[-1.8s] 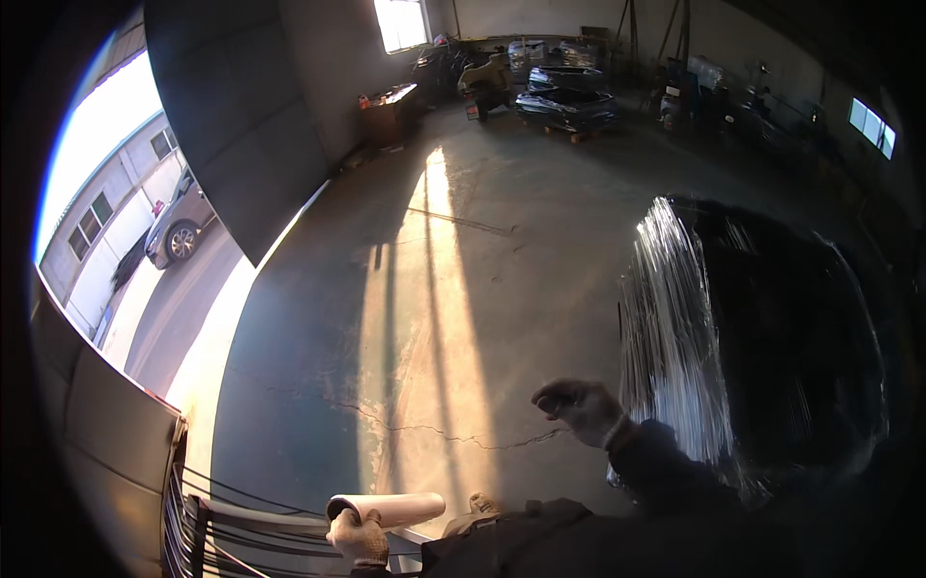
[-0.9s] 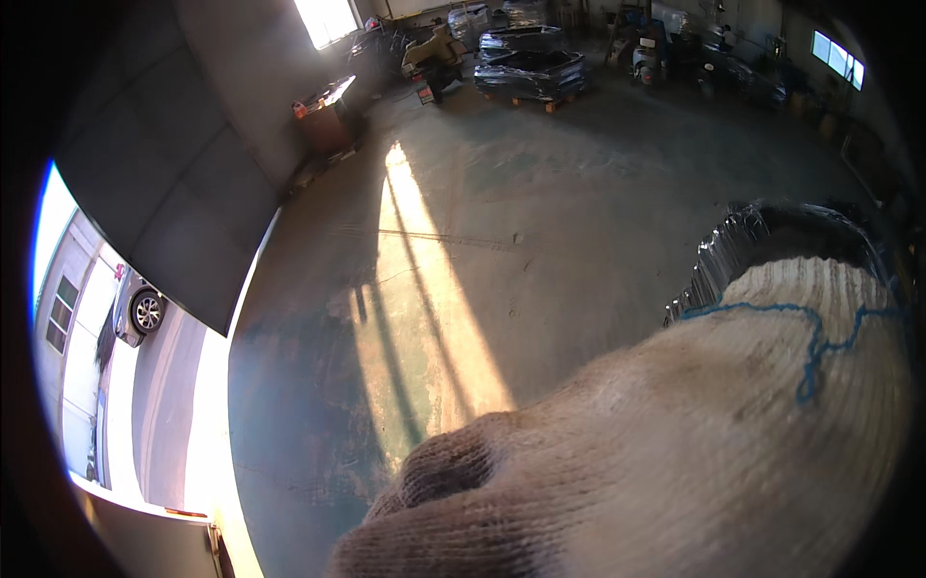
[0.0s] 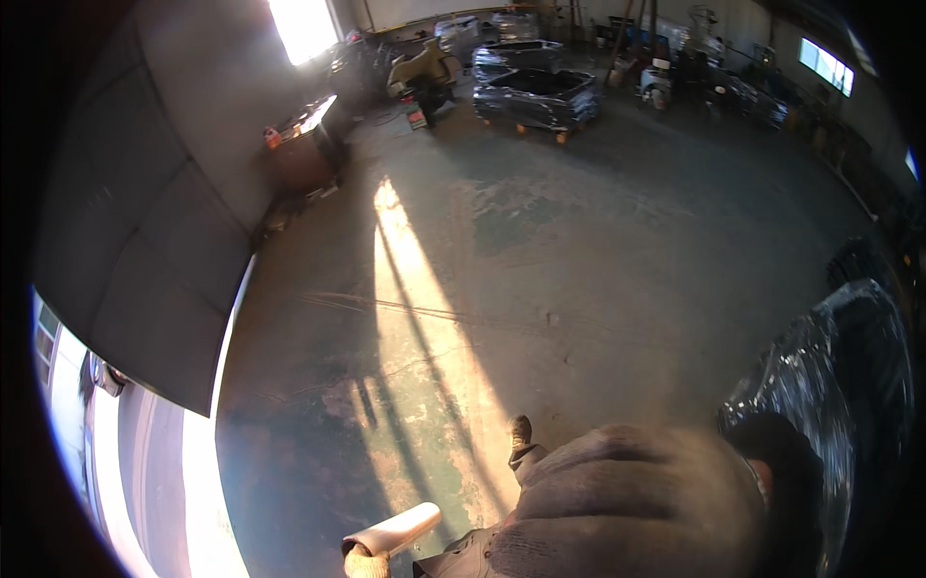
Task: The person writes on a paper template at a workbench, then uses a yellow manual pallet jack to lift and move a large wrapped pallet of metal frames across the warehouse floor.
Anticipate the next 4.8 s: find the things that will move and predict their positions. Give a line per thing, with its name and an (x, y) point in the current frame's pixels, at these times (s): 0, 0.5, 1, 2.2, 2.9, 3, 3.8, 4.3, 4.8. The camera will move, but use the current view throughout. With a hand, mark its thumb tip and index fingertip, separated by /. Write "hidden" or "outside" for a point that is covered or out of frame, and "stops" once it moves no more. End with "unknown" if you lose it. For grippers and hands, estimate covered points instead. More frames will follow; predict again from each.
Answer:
stretch film roll on a long cardboard tube: (394, 532) (333, 443) (315, 345) (299, 211) (288, 179) (289, 179) (296, 185) stops
left hand: (381, 528)/(368, 525) (350, 417)/(339, 418) (313, 325)/(306, 329) (292, 207)/(288, 213) (283, 176)/(280, 180) (284, 177)/(280, 180) (295, 185)/(293, 186) stops
right hand: outside (319, 212)/(311, 205) (484, 299)/(495, 297) (404, 190)/(410, 192) (358, 126)/(361, 128) stops

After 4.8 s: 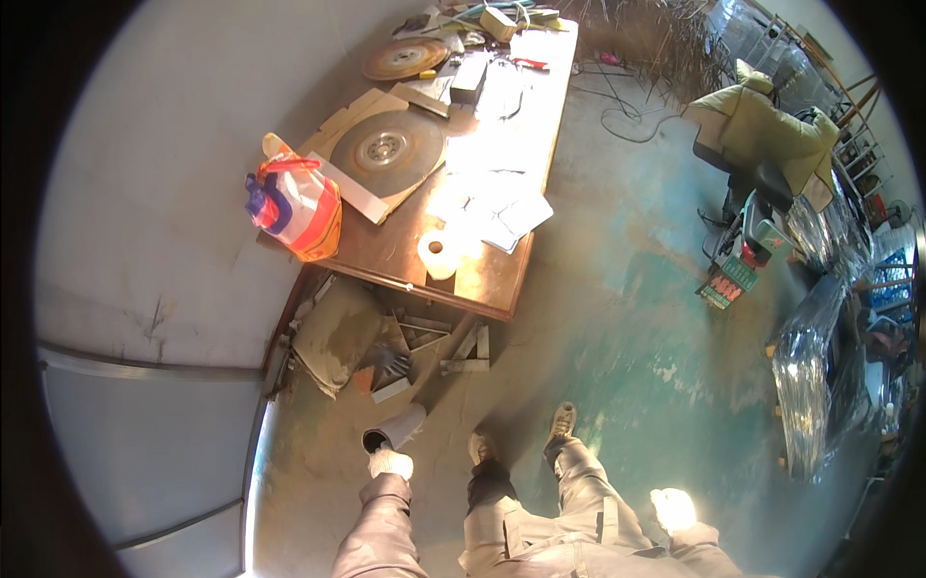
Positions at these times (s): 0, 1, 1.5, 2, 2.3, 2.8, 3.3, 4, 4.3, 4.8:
partly used sheet of blue-bordered labels: (489, 191) (489, 191) (489, 191) (489, 191) (489, 191) (489, 191) (489, 191) (483, 177) stops
left hand: (400, 456)/(388, 447) (512, 270)/(507, 255) (491, 249)/(485, 244) (509, 226)/(497, 231) (498, 182)/(492, 184) (557, 158)/(556, 166) (600, 195)/(600, 200) (483, 225)/(476, 223) (481, 238)/(469, 229) (483, 233)/(472, 223)
right hand: (653, 495)/(655, 510) (682, 342)/(675, 341) (575, 158)/(566, 150) (436, 141)/(436, 139) (456, 154)/(459, 159) (538, 167)/(541, 175) (523, 91)/(523, 97) (525, 178)/(503, 156) (528, 168)/(511, 146) (517, 150)/(506, 133)

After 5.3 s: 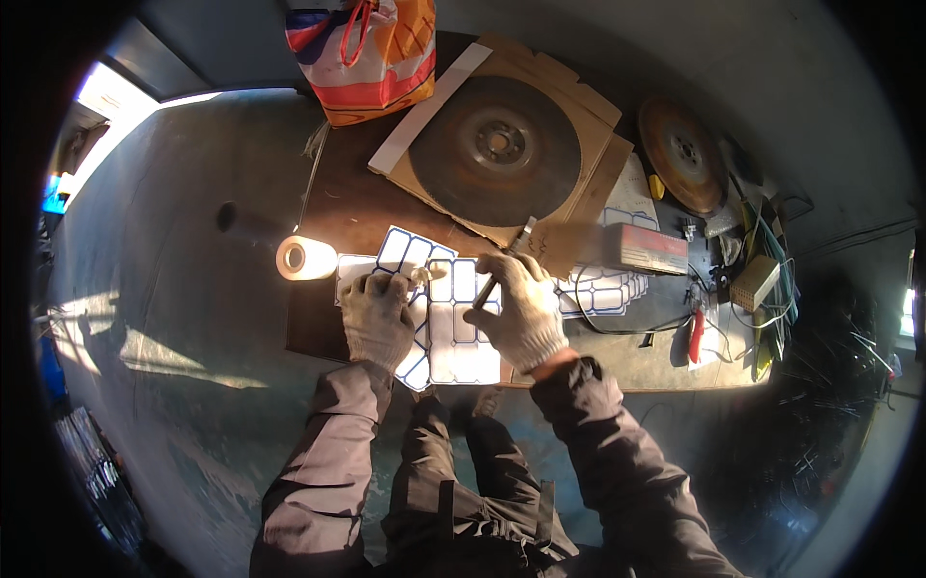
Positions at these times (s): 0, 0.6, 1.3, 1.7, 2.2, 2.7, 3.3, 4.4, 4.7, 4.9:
partly used sheet of blue-bordered labels: (464, 321) (496, 309) stops
black marker pen: (505, 264) (586, 306) (513, 308) (523, 324) (519, 330) (519, 331) (523, 332) stops
small black marker cap: (482, 299) (424, 278) (365, 257) (388, 263) (415, 271) stops
left hand: (396, 299)/(405, 282) (392, 291)/(395, 272) (384, 264)/(391, 248) (439, 339)/(452, 312) (441, 327)/(448, 301) stops
right hand: (472, 320)/(487, 271) (537, 307)/(571, 288) (498, 313)/(508, 300) (501, 319)/(503, 308) (494, 326)/(494, 312) (495, 326)/(497, 313) (495, 330)/(501, 314) (503, 323)/(508, 311) stops

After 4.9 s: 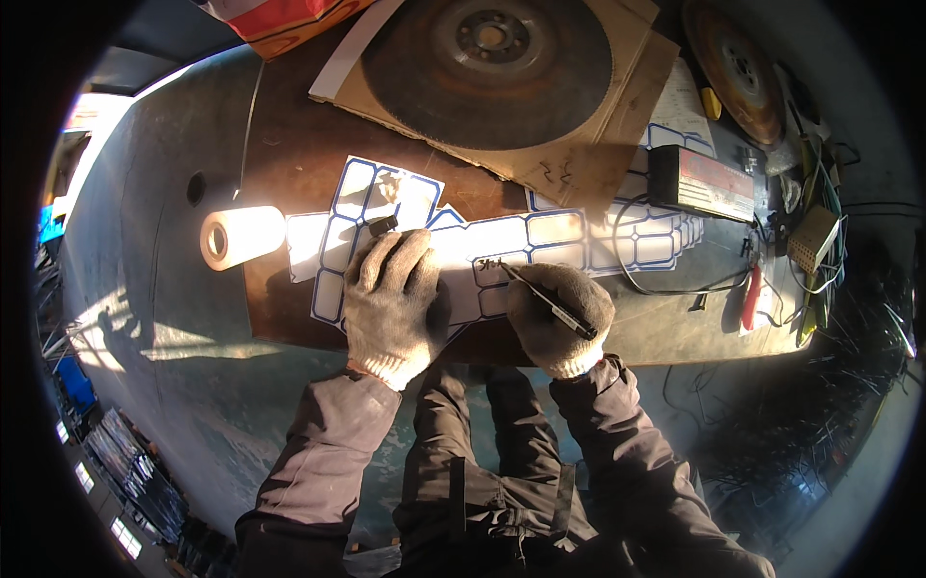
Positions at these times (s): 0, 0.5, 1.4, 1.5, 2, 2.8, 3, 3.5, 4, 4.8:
black marker pen: (548, 301) (552, 298) (563, 298) (567, 299) (567, 304) (549, 314) (545, 314) (555, 315) (555, 315) (568, 310)
right hand: (518, 283)/(524, 270) (522, 281)/(528, 269) (532, 278)/(538, 269) (535, 277)/(544, 268) (533, 285)/(540, 273) (515, 301)/(522, 287) (516, 301)/(520, 285) (527, 297)/(531, 284) (529, 298)/(530, 283) (540, 289)/(545, 277)

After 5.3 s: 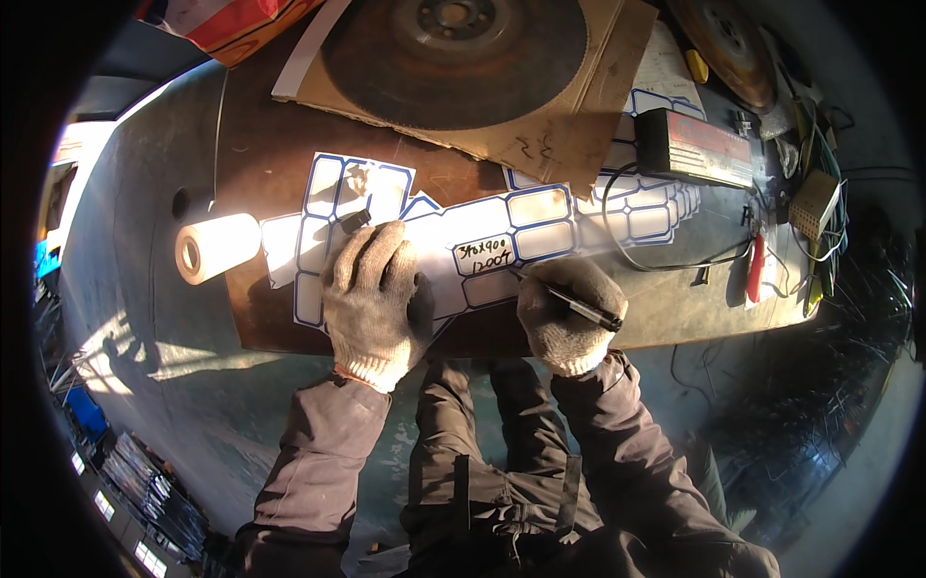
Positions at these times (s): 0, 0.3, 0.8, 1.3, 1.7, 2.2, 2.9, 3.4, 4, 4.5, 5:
partly used sheet of blue-bordered labels: (477, 250) (477, 250) (477, 250) (477, 250) (477, 250) (477, 250) (466, 250) (438, 410) (252, 407) (247, 429) (274, 459)
black marker pen: (570, 301) (581, 291) (578, 280) (600, 290) (606, 266) (568, 172) (514, 69) stops
small black marker cap: (356, 221) (356, 221) (389, 267) (429, 321) (463, 320) (501, 249) (502, 117) stops
left hand: (411, 280)/(414, 245) (403, 278)/(408, 257) (367, 227)/(364, 209) (425, 329)/(426, 318) (445, 330)/(454, 312) (470, 291)/(466, 276) (367, 384)/(362, 382) (416, 449)/(395, 390) (298, 527)/(324, 469) (258, 498)/(296, 486) (305, 559)/(286, 530)
right hand: (528, 282)/(535, 272) (532, 274)/(541, 269) (527, 261)/(535, 257) (557, 285)/(541, 285) (552, 264)/(533, 276) (522, 166)/(517, 200) (515, 224)/(516, 193) (378, 501)/(248, 439) outside outside/(309, 550) outside/(320, 547)

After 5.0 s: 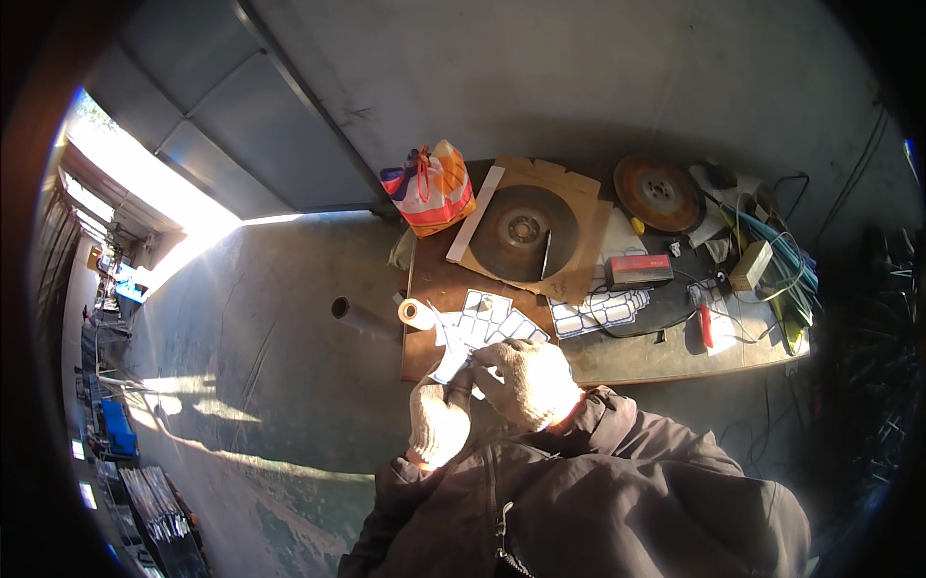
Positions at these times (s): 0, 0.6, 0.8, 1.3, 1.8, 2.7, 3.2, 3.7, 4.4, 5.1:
partly used sheet of blue-bordered labels: (459, 357) (462, 364) (456, 365) (474, 372) (481, 376) (489, 375) (485, 369) (484, 363) stops
left hand: (467, 371)/(468, 355) (473, 375)/(474, 367) (469, 376)/(471, 369) (482, 384)/(485, 376) (471, 399)/(485, 377) (503, 393)/(502, 373) (493, 383)/(494, 364) (483, 380)/(486, 371) (488, 380)/(484, 379) (490, 378)/(491, 365)
right hand: (478, 377)/(479, 358) (487, 379)/(489, 366) (483, 384)/(485, 362) (491, 387)/(490, 370) (506, 390)/(504, 384) (513, 384)/(510, 376) (508, 380)/(508, 372) (510, 369)/(510, 362) stops

